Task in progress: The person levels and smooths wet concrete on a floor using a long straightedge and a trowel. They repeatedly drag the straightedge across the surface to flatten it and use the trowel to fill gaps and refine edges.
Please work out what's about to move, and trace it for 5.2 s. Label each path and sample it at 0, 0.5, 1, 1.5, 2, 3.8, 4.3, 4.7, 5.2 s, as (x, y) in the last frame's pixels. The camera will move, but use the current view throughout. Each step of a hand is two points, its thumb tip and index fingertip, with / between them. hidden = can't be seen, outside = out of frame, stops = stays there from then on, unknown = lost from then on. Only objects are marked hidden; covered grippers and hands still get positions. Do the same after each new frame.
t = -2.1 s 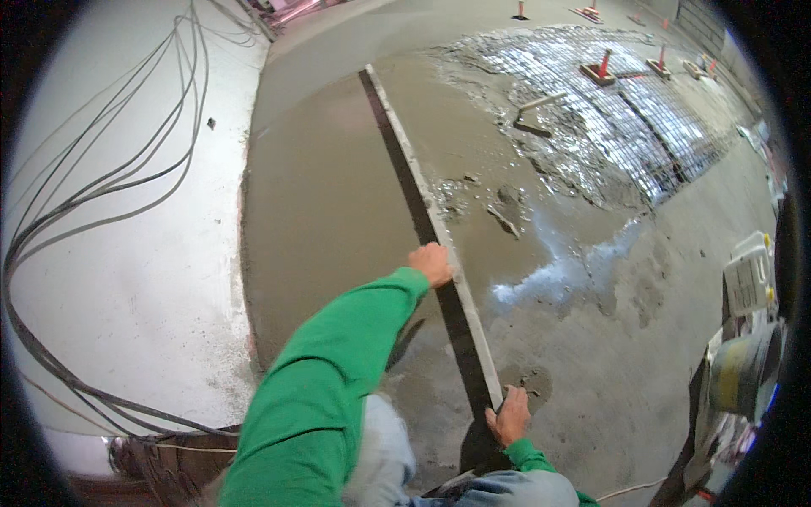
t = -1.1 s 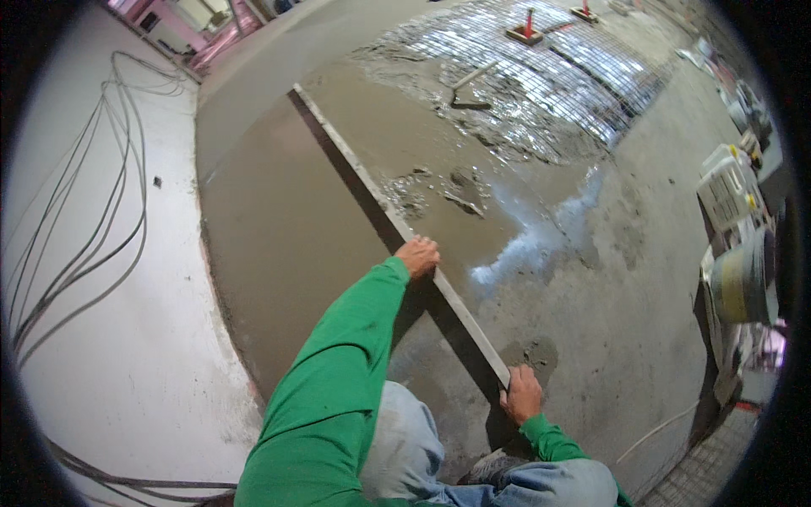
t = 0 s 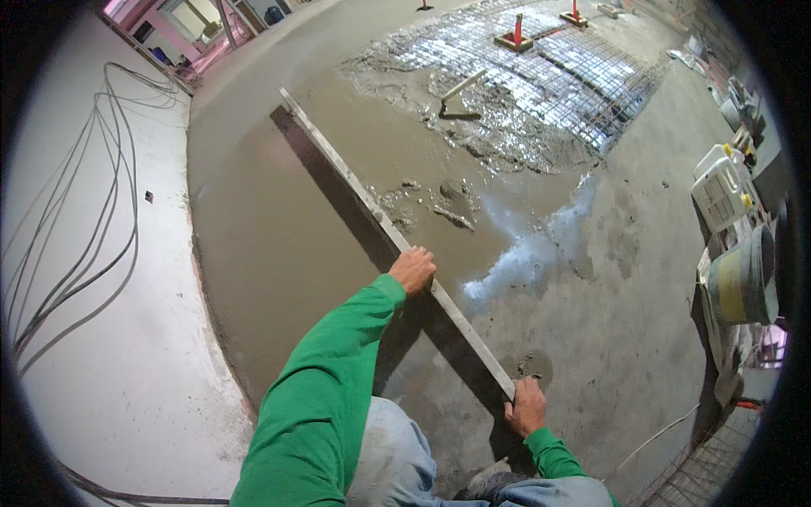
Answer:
long metal straightedge: (390, 231) (391, 221) (407, 209) (409, 214) (372, 229) (350, 270) (366, 257) (373, 251) (380, 243)
left hand: (426, 271)/(422, 270) (426, 263)/(424, 263) (444, 251)/(442, 252) (446, 259)/(443, 260) (410, 280)/(409, 279) (399, 319)/(382, 327) (409, 308)/(400, 307) (416, 302)/(407, 302) (424, 296)/(414, 296)
right hand: (509, 402)/(517, 388) (510, 396)/(516, 380) (517, 392)/(525, 374) (521, 395)/(527, 377) (497, 415)/(504, 396) (483, 438)/(485, 411) (490, 430)/(494, 405) (497, 424)/(501, 399) (497, 422)/(504, 397)

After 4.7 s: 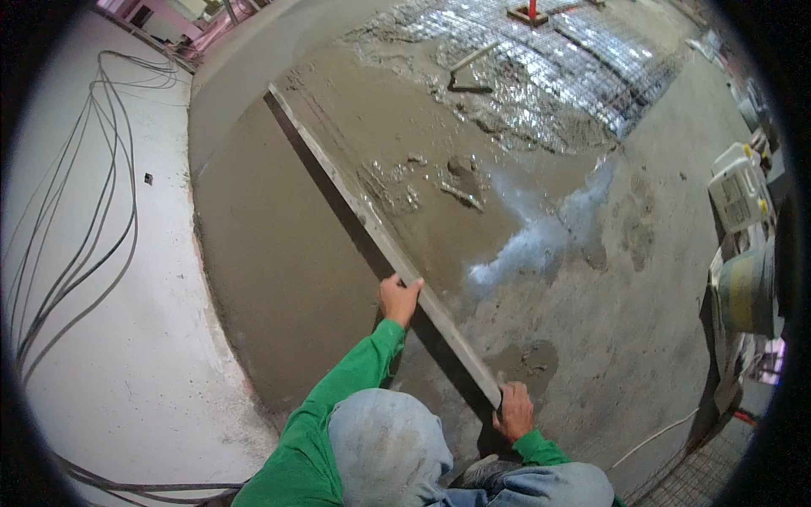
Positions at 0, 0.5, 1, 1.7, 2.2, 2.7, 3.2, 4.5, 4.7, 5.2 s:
long metal straightedge: (375, 229) (383, 222) (384, 216) (394, 209) (405, 212) (415, 205) (434, 197) (451, 214) (436, 202) (448, 224)
left hand: (420, 284)/(411, 283) (428, 277)/(418, 277) (422, 264)/(412, 261) (434, 258)/(423, 255) (436, 247)/(428, 243) (453, 236)/(441, 237) (465, 224)/(450, 230) (469, 335)/(456, 336) (501, 338)/(478, 342) (538, 346)/(530, 356)
right hand: (498, 413)/(503, 388) (498, 411)/(506, 386) (497, 401)/(505, 374) (508, 397)/(515, 370) (511, 388)/(520, 361) (528, 376)/(534, 350) (544, 364)/(550, 338) (541, 368)/(550, 349) (537, 371)/(547, 351) (536, 379)/(545, 359)

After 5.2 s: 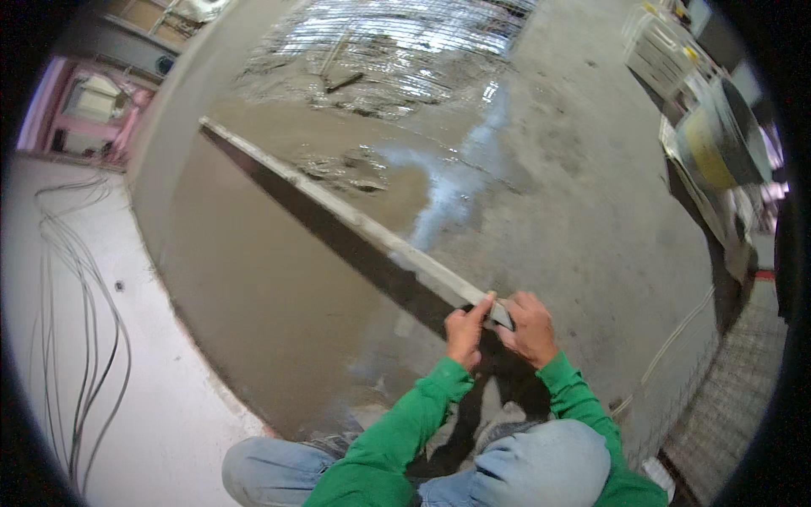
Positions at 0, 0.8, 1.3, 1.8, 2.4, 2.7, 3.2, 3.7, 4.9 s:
long metal straightedge: (354, 218) (348, 252) (353, 257) (353, 217) (370, 217) (370, 217) (370, 217) (370, 217) (315, 185)
left hand: (489, 296)/(489, 308) (455, 337)/(449, 351) (454, 336)/(449, 351) (486, 294)/(483, 316) (268, 417)/(251, 420) (278, 446)/(268, 428) (346, 339)/(332, 326) (415, 210)/(406, 204) (367, 212)/(353, 223)
right hand: (504, 329)/(505, 306) (536, 170)/(540, 148) (519, 341)/(500, 318) (515, 339)/(515, 310) (527, 401)/(506, 389) (543, 391)/(512, 395) (539, 377)/(516, 362) (630, 355)/(635, 344) (513, 331)/(514, 302)

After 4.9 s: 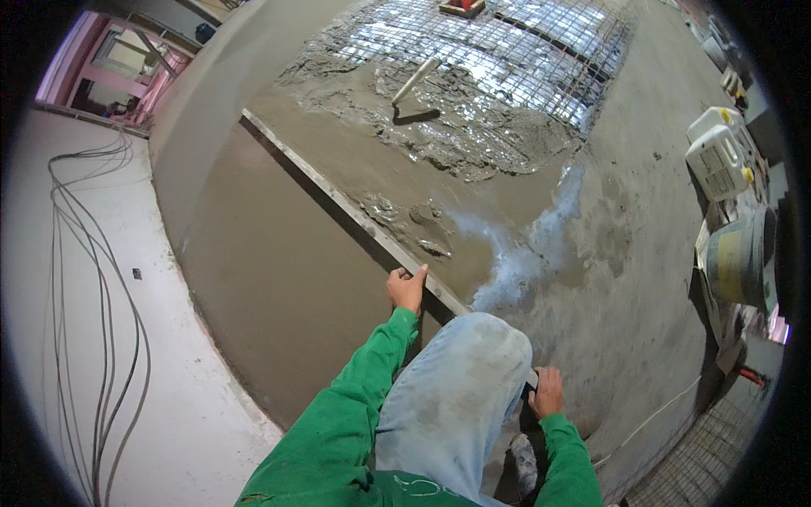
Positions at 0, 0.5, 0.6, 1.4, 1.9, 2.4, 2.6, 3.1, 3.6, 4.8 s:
long metal straightedge: (380, 237) (384, 236) (385, 233) (400, 222) (396, 214) (404, 221) (405, 217) (416, 216) (427, 210) (465, 192)
left hand: (424, 267)/(406, 271) (425, 264)/(413, 272) (424, 261)/(413, 269) (441, 251)/(424, 254) (442, 241)/(427, 248) (435, 244)/(420, 251) (437, 241)/(422, 248) (440, 235)/(427, 242) (454, 229)/(439, 237) (473, 204)/(462, 211)
right hand: (531, 392)/(537, 370) (533, 387)/(539, 367) (534, 383)/(539, 362) (551, 369)/(555, 349) (601, 378)/(602, 357) (551, 367)/(559, 351) (550, 367)/(558, 351) (553, 364)/(561, 348) (564, 356)/(569, 341) (594, 331)/(598, 316)

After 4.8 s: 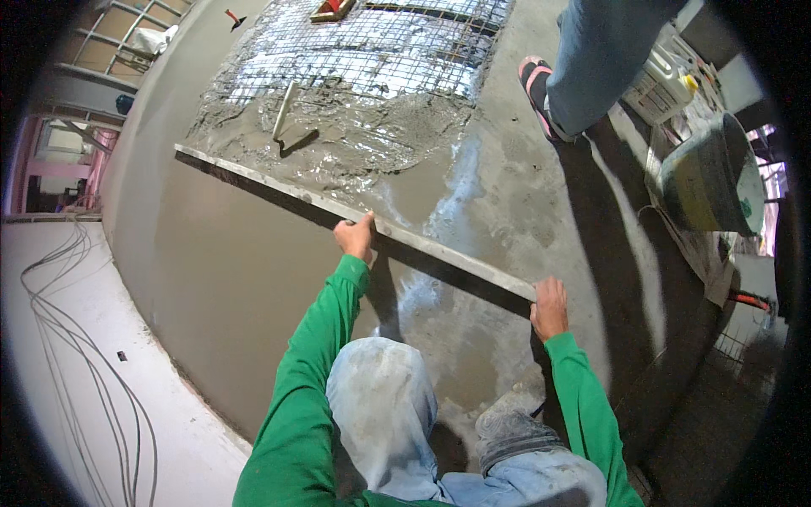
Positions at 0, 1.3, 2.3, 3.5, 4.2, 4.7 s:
long metal straightedge: (345, 212) (347, 193) (354, 191) (338, 179) (310, 230) (315, 225)
left hand: (371, 213)/(364, 223) (333, 228)/(342, 232) (378, 194)/(370, 202) (391, 189)/(374, 201) (356, 234)/(344, 247) (363, 228)/(352, 242)
right hand: (540, 308)/(539, 292) (542, 287)/(553, 260) (537, 284)/(533, 262) (549, 286)/(546, 261) (526, 296)/(519, 271) (530, 292)/(524, 268)

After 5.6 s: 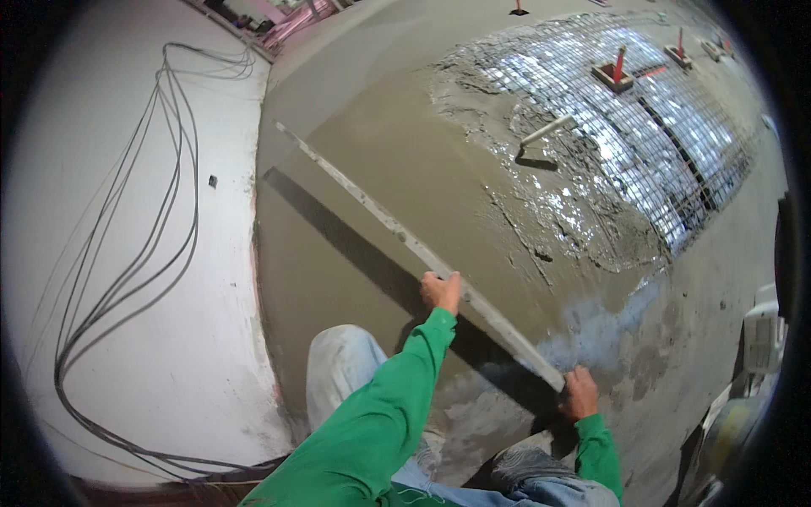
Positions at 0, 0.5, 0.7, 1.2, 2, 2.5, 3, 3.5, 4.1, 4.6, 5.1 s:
long metal straightedge: (416, 246) (366, 276) (347, 282) (335, 278) (279, 323) (277, 342) (279, 342) (279, 339) (281, 339) (275, 337) (271, 338)
left hand: (457, 276)/(441, 279) (399, 303)/(389, 306) (386, 314)/(373, 318) (371, 303)/(359, 309) (290, 341)/(285, 337) (290, 373)/(282, 370) (292, 382)/(286, 377) (289, 378)/(284, 376) (295, 385)/(287, 379) (292, 382)/(285, 381) (288, 386)/(279, 383)
right hand: (566, 394)/(570, 382) (507, 417)/(508, 391) (498, 428)/(501, 401) (480, 433)/(487, 400) (328, 453)/(341, 437) (327, 474)/(341, 458) (330, 475)/(340, 461) (328, 470)/(336, 457) (330, 471)/(337, 463) (329, 469)/(334, 455) (352, 460)/(353, 451)

